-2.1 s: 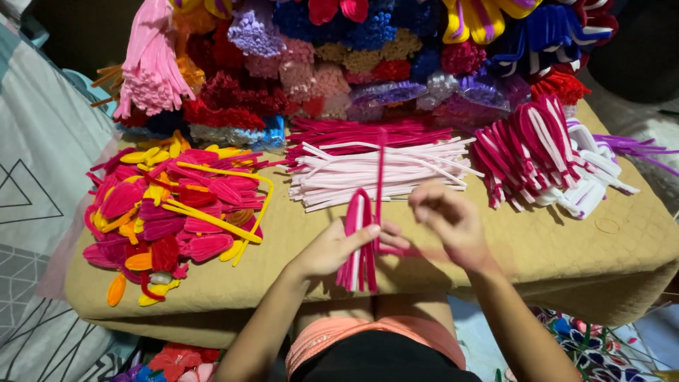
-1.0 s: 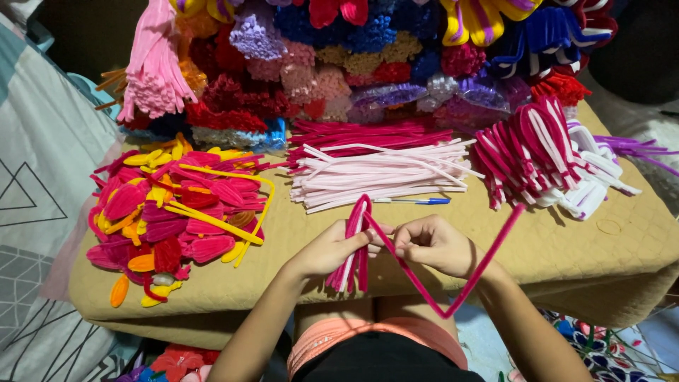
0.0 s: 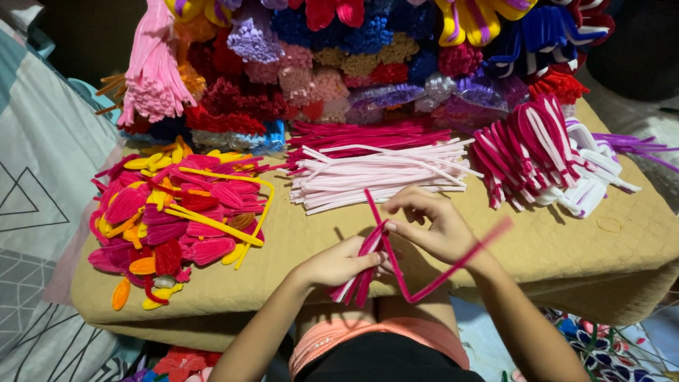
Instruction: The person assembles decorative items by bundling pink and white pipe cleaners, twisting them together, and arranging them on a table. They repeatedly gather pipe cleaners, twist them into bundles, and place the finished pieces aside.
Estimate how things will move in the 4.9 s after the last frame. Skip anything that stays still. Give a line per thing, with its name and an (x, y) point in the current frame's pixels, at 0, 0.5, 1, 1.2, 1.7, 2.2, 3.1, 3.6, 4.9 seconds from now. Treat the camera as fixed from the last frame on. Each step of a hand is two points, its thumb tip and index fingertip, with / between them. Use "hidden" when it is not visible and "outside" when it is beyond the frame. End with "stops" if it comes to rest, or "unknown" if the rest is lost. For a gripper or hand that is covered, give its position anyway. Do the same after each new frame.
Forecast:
magenta and white pipe cleaner bundle: (363, 265) (357, 259) (363, 260) (358, 256) (338, 282) (342, 288) (354, 282) (350, 262) (349, 282)
single bent magenta pipe cleaner: (411, 299) (400, 312) (402, 317) (377, 289) (384, 266) (388, 258) (406, 243) (410, 210) (405, 273)
left hand: (393, 256)/(384, 273) (389, 240)/(390, 257) (403, 233)/(400, 254) (389, 241)/(388, 256) (375, 263)/(360, 275) (379, 274)/(384, 292) (374, 266)/(373, 265) (368, 242)/(368, 244) (377, 261)/(375, 264)
right hand: (388, 224)/(385, 211) (381, 230)/(380, 228) (386, 216)/(382, 215) (398, 192)/(402, 201) (381, 278)/(376, 235) (378, 263)/(377, 261) (381, 259)/(388, 261) (398, 226)/(391, 227) (391, 260)/(379, 256)

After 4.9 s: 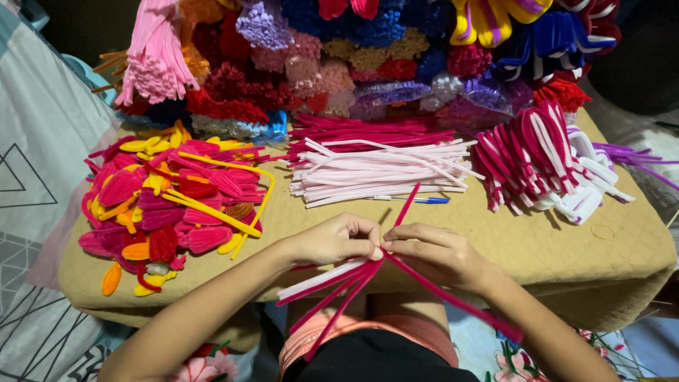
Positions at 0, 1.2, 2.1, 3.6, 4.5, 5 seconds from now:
magenta and white pipe cleaner bundle: (352, 274) (365, 258) (380, 173) (381, 196) (401, 181) (402, 177)
single bent magenta pipe cleaner: (408, 267) (428, 240) hidden hidden hidden hidden
left hand: (380, 254)/(378, 258) (394, 244)/(382, 242) (387, 149)/(382, 141) (389, 161)/(391, 144) (410, 186)/(415, 177) (413, 181)/(423, 170)
right hand: (396, 253)/(385, 249) (404, 239)/(396, 234) (395, 143)/(391, 134) (394, 196)/(387, 192) (420, 162)/(418, 164) (406, 169)/(411, 174)

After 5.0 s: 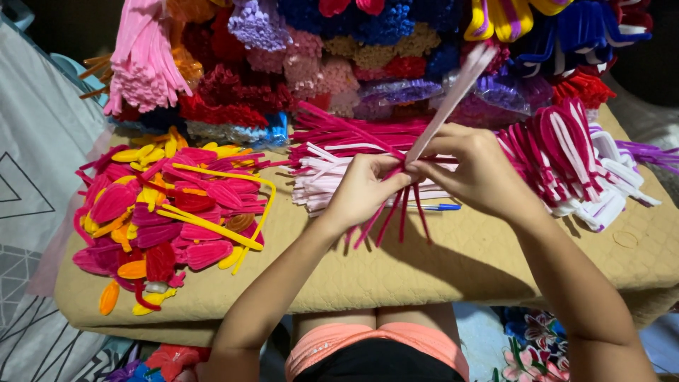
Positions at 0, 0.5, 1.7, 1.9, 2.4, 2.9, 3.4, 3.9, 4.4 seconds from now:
magenta and white pipe cleaner bundle: (403, 175) (395, 159) (386, 151) (379, 148) (365, 142) (424, 198) (426, 205) (434, 174) (412, 173)
left hand: (415, 180)/(426, 167) (404, 148)/(411, 159) (394, 136)/(407, 154) (386, 127)/(401, 145) (372, 121)/(373, 137) (433, 203)/(432, 161) (430, 246)/(430, 267) (371, 199)/(353, 154) (395, 178)/(390, 161)
right hand: (408, 168)/(413, 173) (429, 141)/(425, 118) (389, 157)/(392, 151) (386, 161)/(389, 158) (440, 215)/(443, 212) (433, 192)/(437, 197) (443, 185)/(446, 176) (439, 169)/(444, 170) (419, 168)/(420, 168)

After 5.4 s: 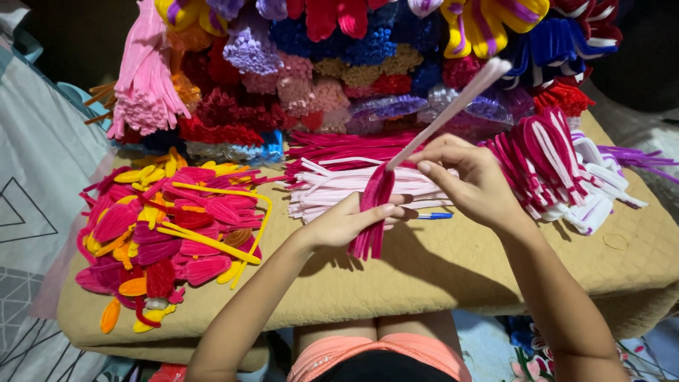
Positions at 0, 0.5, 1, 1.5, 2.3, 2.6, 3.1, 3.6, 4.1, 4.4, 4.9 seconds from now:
magenta and white pipe cleaner bundle: (378, 196) (383, 204) (400, 253) (389, 229) (340, 180) (327, 184) (325, 196) (319, 190) (314, 195) (317, 192) (333, 194)
left hand: (395, 206)/(408, 198) (393, 214)/(402, 217) (411, 277)/(432, 293) (406, 246)/(423, 248) (378, 181)/(386, 177) (368, 181)/(384, 151) (369, 187)/(380, 150) (356, 179)/(360, 142) (349, 175)/(349, 138) (358, 179)/(362, 139) (377, 190)/(391, 152)
right hand: (420, 168)/(411, 164) (398, 203)/(390, 172) (425, 242)/(396, 221) (396, 214)/(385, 201) (392, 162)/(400, 148) (382, 192)/(379, 182) (387, 197)/(382, 191) (378, 197)/(373, 187) (374, 210)/(377, 208) (386, 209)/(387, 194) (396, 199)/(394, 187)

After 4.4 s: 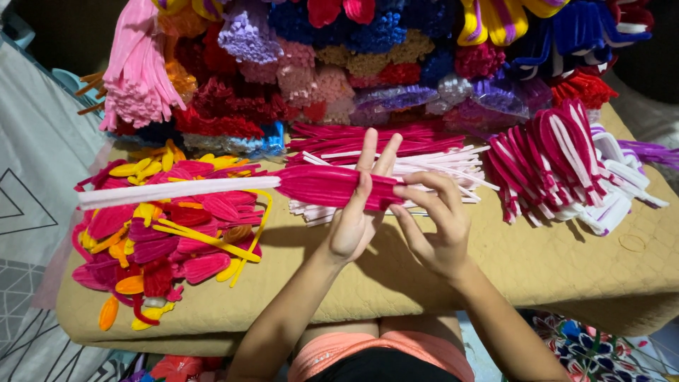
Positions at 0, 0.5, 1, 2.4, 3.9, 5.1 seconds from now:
magenta and white pipe cleaner bundle: (321, 186) (338, 188) (337, 193) (332, 187) (361, 190) (352, 242)
left hand: (365, 173)/(370, 130) (385, 185)/(400, 144) (387, 186)/(400, 144) (377, 179)/(388, 139) (317, 228)/(332, 165) (383, 222)/(381, 224)
right hand: (394, 204)/(395, 189) (405, 193)/(402, 180) (407, 194)/(401, 187) (386, 213)/(393, 183) (423, 193)/(422, 191) (413, 213)/(406, 199)

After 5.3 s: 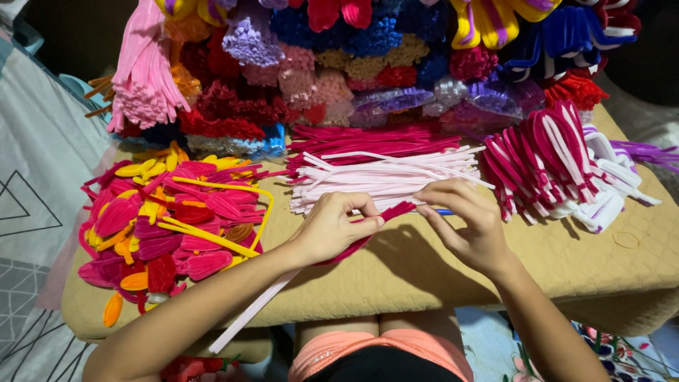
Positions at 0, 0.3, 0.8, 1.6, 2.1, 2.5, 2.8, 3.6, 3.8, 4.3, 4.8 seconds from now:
magenta and white pipe cleaner bundle: (352, 244) (347, 245) (381, 223) (357, 229) (345, 244) (332, 217) (387, 156) (363, 169) (362, 168) (356, 164) (351, 163)
left hand: (380, 222)/(379, 224) (379, 216)/(380, 219) (393, 230)/(385, 232) (387, 211)/(385, 217) (379, 211)/(380, 212) (380, 221)/(378, 220) (387, 152)/(404, 130) (362, 140)/(383, 130) (372, 158)/(390, 143) (380, 174)/(391, 156) (367, 163)/(381, 146)
right hand: (419, 209)/(414, 199) (418, 206)/(417, 206) (401, 203)/(399, 210) (398, 199)/(387, 196) (389, 201)/(392, 201) (384, 221)/(390, 220) (396, 182)/(398, 193) (382, 206)/(381, 211) (383, 204)/(381, 210) (374, 209)/(385, 182) (380, 202)/(383, 197)

